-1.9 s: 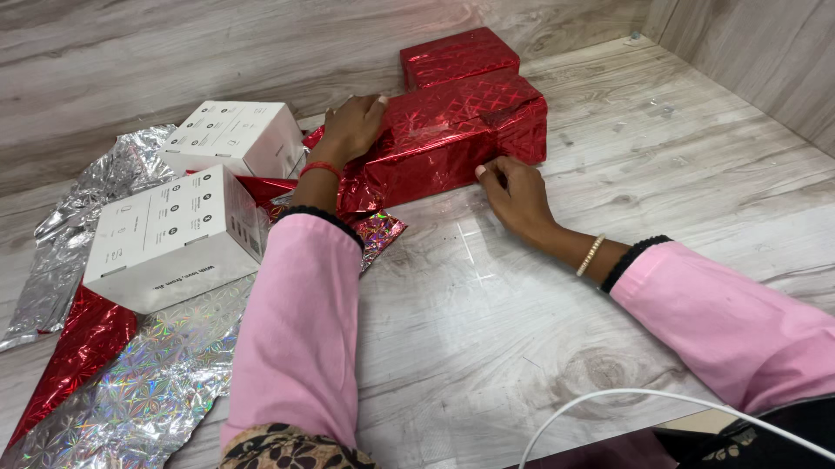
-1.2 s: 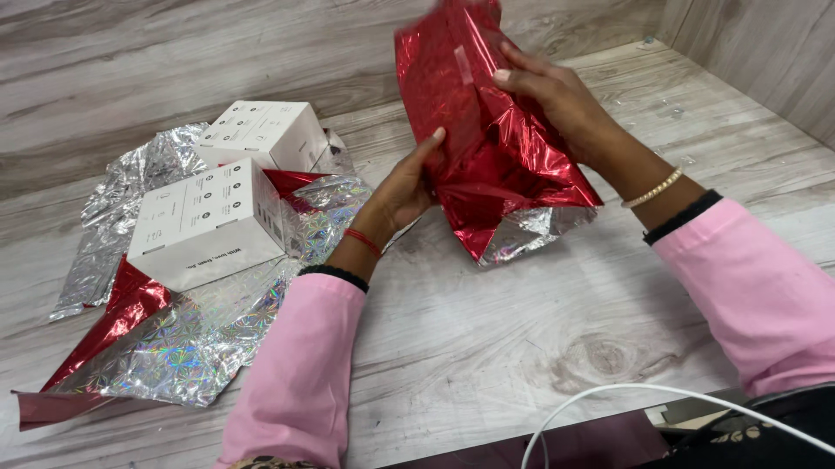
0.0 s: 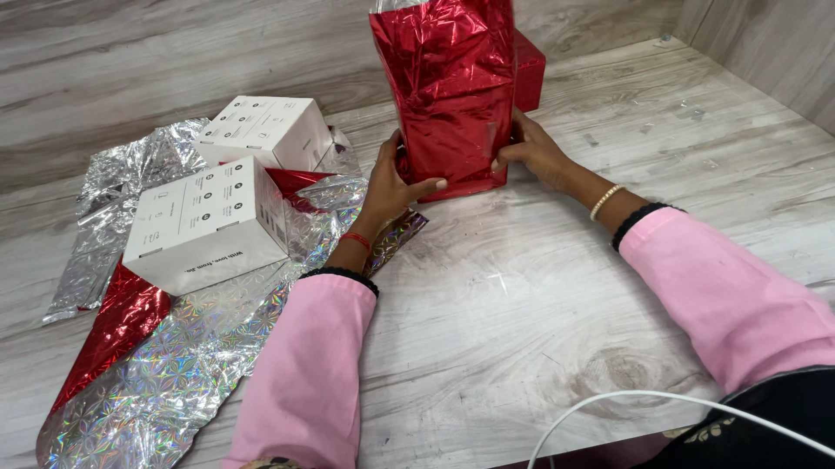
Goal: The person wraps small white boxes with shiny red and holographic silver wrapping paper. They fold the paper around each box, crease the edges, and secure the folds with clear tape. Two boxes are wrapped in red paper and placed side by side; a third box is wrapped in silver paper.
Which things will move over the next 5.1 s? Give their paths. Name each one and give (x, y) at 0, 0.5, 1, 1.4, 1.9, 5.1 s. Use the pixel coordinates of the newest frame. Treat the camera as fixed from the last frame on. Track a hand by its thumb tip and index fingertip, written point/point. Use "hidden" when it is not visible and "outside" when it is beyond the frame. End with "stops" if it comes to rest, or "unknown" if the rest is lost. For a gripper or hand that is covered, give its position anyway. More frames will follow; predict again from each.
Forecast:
left hand: (446, 183)/(401, 127) (476, 189)/(453, 133) (459, 102)/(446, 70) (475, 115)/(452, 54) (464, 135)/(457, 48) (472, 124)/(452, 39)
right hand: (499, 162)/(488, 106) (472, 170)/(484, 114) (467, 101)/(457, 65) (480, 136)/(463, 63) (518, 14)/outside unknown

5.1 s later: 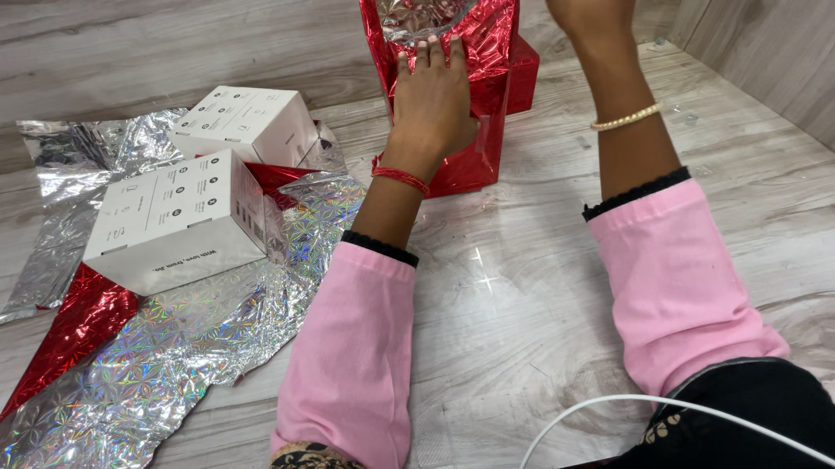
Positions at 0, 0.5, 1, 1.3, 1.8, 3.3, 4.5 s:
left hand: (471, 123)/(452, 34) (472, 124)/(449, 35) (487, 113)/(442, 16) (423, 39)/outside (399, 37)/(360, 43) outside/(401, 3) (427, 65)/(429, 67)

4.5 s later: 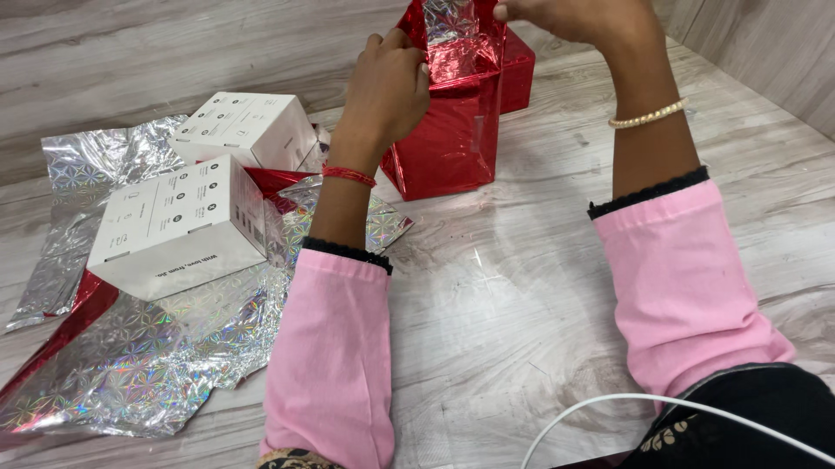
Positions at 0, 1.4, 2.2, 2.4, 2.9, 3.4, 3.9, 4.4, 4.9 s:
left hand: (420, 67)/(422, 69) (398, 64)/(422, 30) (406, 57)/(422, 28) (402, 56)/(422, 25) (402, 62)/(419, 13) (404, 62)/(419, 4) (416, 48)/(363, 27) (344, 13)/(334, 13) (436, 56)/(455, 56)
right hand: (506, 12)/(523, 11) (477, 46)/(493, 6) (470, 51)/(465, 17) (461, 58)/(472, 33) (460, 48)/(459, 39) (458, 52)/(455, 45) (442, 49)/(479, 16) (490, 5)/(490, 12) (499, 6)/(500, 27)

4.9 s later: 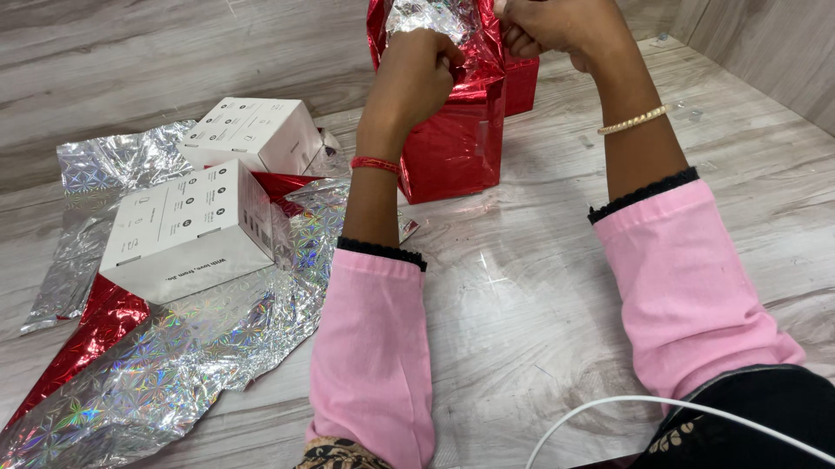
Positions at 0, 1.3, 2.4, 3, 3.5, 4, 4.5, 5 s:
left hand: (441, 59)/(461, 58) (422, 66)/outside (414, 41)/outside (408, 32)/(405, 10) (413, 35)/(410, 16) (449, 32)/(454, 12) (414, 53)/(408, 17) (356, 23)/(333, 26)
right hand: (504, 10)/(505, 30) (483, 60)/(467, 49) (487, 68)/(465, 53) (492, 65)/(460, 52) (493, 64)/(456, 52) (492, 63)/(465, 54) (498, 57)/(464, 53) (484, 66)/(440, 51)

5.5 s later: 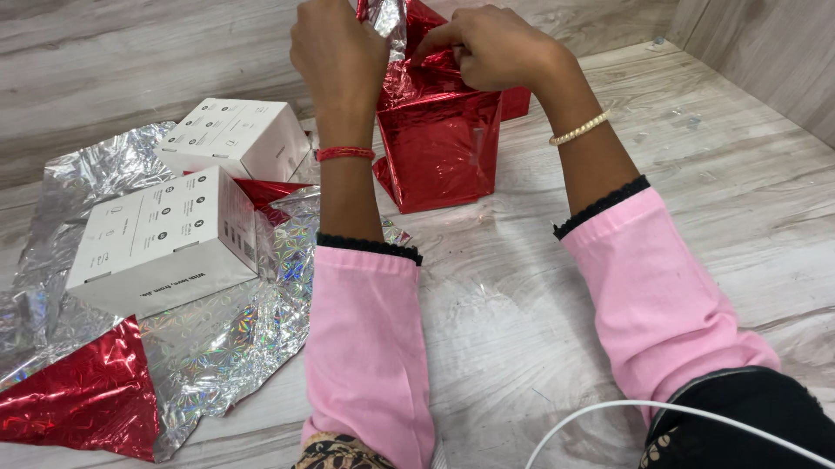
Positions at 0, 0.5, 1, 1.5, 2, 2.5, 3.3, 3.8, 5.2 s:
left hand: (354, 26)/(348, 33) (401, 27)/(396, 48) (418, 41)/(420, 53) (390, 21)/(413, 39) (403, 14)/(418, 24) (418, 81)/(424, 71) (487, 74)/(440, 55) (488, 75)/(441, 56) (430, 52)/(410, 26)
right hand: (477, 59)/(425, 54) (458, 54)/(429, 49) (451, 53)/(436, 58) (460, 58)/(433, 59) (479, 56)/(441, 54) (477, 54)/(449, 54) (425, 3)/(430, 7) outside (435, 35)/(431, 33)

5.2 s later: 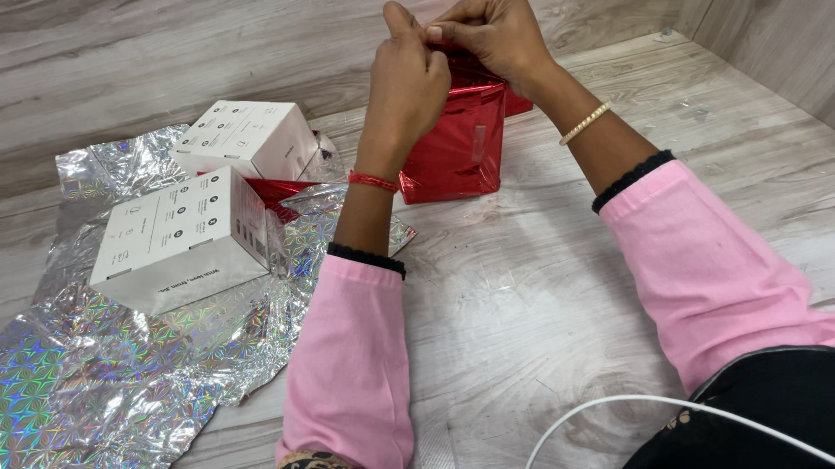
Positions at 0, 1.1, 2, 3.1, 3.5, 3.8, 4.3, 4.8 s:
strip of clear tape: hidden hidden hidden (644, 105) (487, 66) (462, 80) stops
left hand: (428, 47)/(408, 22) (439, 140)/(429, 76) (449, 134)/(445, 82) (447, 124)/(440, 79) (453, 128)/(448, 80) stops
right hand: (434, 30)/(429, 28) (461, 131)/(440, 89) (540, 46)/(548, 23) (653, 115)/(662, 101) (490, 46)/(491, 45) (470, 78)/(474, 72) (463, 79)/(482, 68) (454, 75)/(463, 67)

